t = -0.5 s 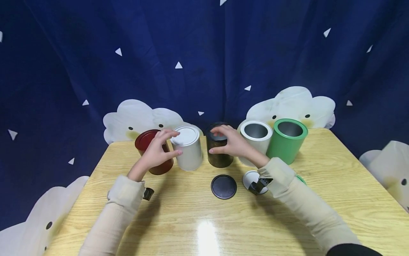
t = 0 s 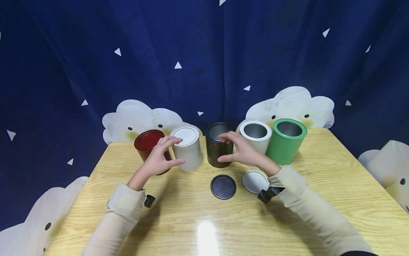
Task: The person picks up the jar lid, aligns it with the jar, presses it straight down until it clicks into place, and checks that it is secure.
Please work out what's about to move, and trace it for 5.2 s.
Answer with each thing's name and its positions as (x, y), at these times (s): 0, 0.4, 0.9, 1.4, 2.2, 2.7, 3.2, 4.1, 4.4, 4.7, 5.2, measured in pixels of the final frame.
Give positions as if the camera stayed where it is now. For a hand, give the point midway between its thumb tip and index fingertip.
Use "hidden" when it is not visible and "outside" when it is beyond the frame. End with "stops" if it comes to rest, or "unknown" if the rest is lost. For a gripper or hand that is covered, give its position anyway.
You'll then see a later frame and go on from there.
black round lid: (223, 187) (223, 187) (223, 187) (223, 187) (223, 187) (223, 187) (223, 186) (224, 183) (224, 180) (224, 178) (225, 173)
left hand: (185, 151) (190, 157) (198, 166) (204, 174) (214, 182) (216, 186) (218, 187) (219, 183) (219, 181) (218, 178) (218, 173)
right hand: (220, 149) (226, 153) (234, 160) (234, 171) (233, 184) (233, 185) (231, 186) (233, 183) (234, 180) (234, 177) (234, 172)

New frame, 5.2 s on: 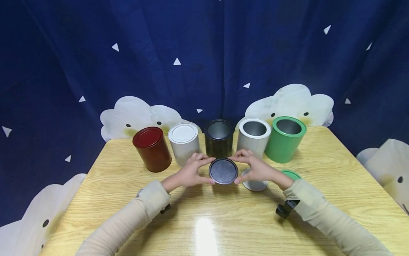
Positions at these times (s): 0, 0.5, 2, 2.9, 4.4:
black round lid: (224, 171) (223, 164) (223, 143) (220, 130) (218, 126)
left hand: (217, 171) (215, 165) (213, 145) (212, 131) (211, 127)
right hand: (234, 170) (234, 164) (233, 144) (230, 130) (228, 126)

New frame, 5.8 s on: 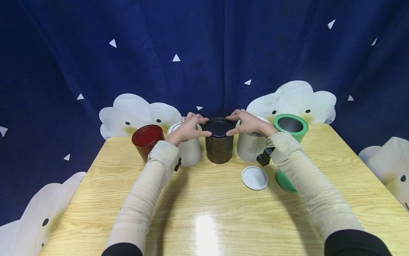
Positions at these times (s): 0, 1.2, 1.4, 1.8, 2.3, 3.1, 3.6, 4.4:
left hand: (212, 127) (212, 128) (213, 129) (213, 129) (214, 128) (213, 127) (216, 132) (218, 139)
right hand: (228, 126) (229, 127) (229, 127) (228, 128) (229, 128) (231, 128) (237, 130) (250, 137)

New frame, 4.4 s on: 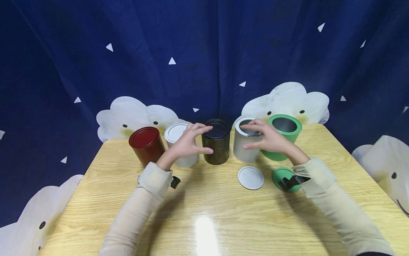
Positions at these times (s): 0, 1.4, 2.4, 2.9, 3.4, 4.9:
left hand: (214, 140) (234, 159) (243, 171) (244, 173) (243, 180) (246, 173)
right hand: (244, 137) (261, 158) (262, 172) (262, 178) (260, 178) (260, 171)

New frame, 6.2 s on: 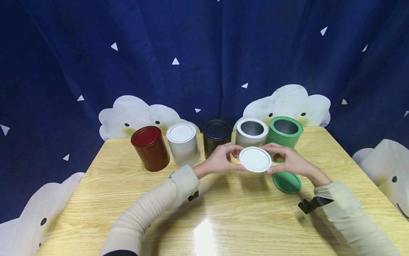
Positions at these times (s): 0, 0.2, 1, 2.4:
white round lid: (255, 159) (256, 157) (255, 137) (254, 119)
left hand: (246, 160) (247, 158) (246, 137) (248, 121)
right hand: (264, 160) (265, 157) (265, 137) (263, 119)

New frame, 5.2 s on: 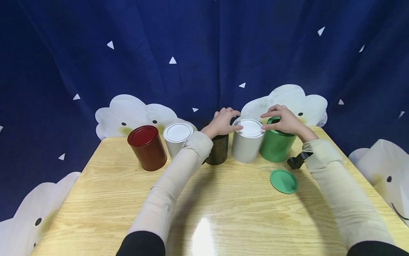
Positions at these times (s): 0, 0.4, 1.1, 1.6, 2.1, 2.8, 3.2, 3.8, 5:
left hand: (244, 121) (244, 125) (251, 139) (261, 151) (269, 163) (271, 171) (274, 172) (276, 178) (276, 178)
right hand: (265, 123) (274, 123) (286, 134) (293, 146) (295, 161) (294, 175) (293, 178) (292, 180) (288, 180)

